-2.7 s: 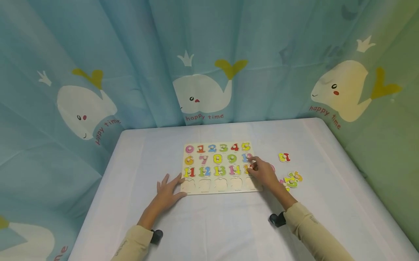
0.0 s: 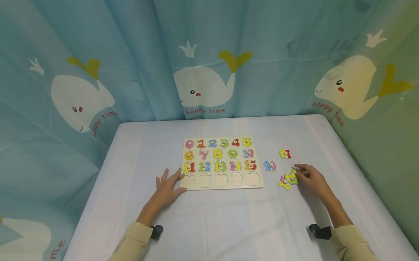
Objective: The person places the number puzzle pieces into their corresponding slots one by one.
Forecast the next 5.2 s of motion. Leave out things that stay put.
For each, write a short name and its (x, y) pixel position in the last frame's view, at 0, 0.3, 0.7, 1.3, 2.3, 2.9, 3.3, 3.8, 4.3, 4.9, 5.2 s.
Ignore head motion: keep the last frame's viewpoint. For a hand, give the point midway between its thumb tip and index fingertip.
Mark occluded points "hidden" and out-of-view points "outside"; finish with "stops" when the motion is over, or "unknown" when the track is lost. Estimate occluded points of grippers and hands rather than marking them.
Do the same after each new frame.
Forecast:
green and orange number 16 piece: (296, 172) (296, 172) (303, 167) (263, 166) (198, 179) (192, 180) (191, 180) stops
right hand: (297, 169) (296, 171) (305, 164) (264, 162) (197, 176) (190, 176) (189, 176) (185, 176) (186, 177) (224, 164) (259, 160)

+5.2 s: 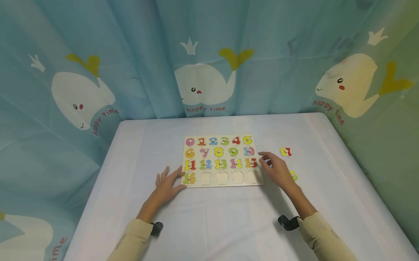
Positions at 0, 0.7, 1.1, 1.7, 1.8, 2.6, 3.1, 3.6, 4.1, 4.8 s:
yellow and pink number 17 piece: (284, 180) (283, 179) (283, 180) (265, 175) (261, 175) (226, 180) (211, 178) (205, 177) stops
right hand: (260, 158) (283, 176) (283, 176) (266, 171) (261, 170) (225, 177) (209, 177) (203, 176) (202, 176) (210, 174)

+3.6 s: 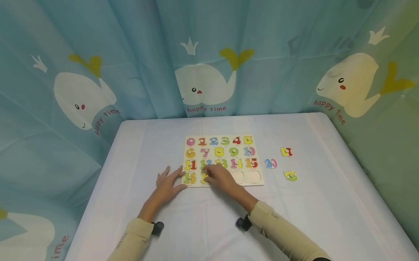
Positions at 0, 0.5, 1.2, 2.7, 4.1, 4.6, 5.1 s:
red and yellow number 18 piece: (286, 152) (286, 152) (286, 152) (286, 152) (223, 176) stops
right hand: (203, 175) (203, 176) (210, 173) (286, 150) (223, 169) (217, 169) (228, 163)

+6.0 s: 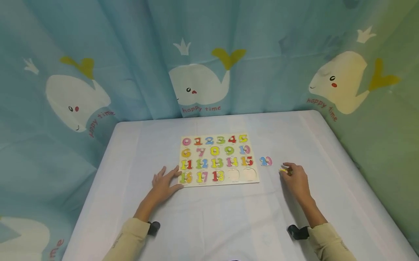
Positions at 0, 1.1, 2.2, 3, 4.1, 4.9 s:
yellow and green number 19 piece: (284, 171) (284, 173) (242, 176) (233, 176) stops
right hand: (283, 168) (286, 170) (242, 172) (231, 173) (266, 159) (262, 160)

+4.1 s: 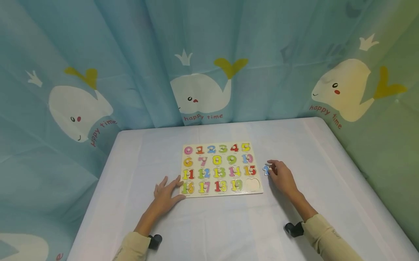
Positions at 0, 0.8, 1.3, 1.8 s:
blue and pink number 20 piece: (268, 170) (264, 173) (253, 183) hidden
right hand: (269, 167) (265, 169) (253, 180) unknown

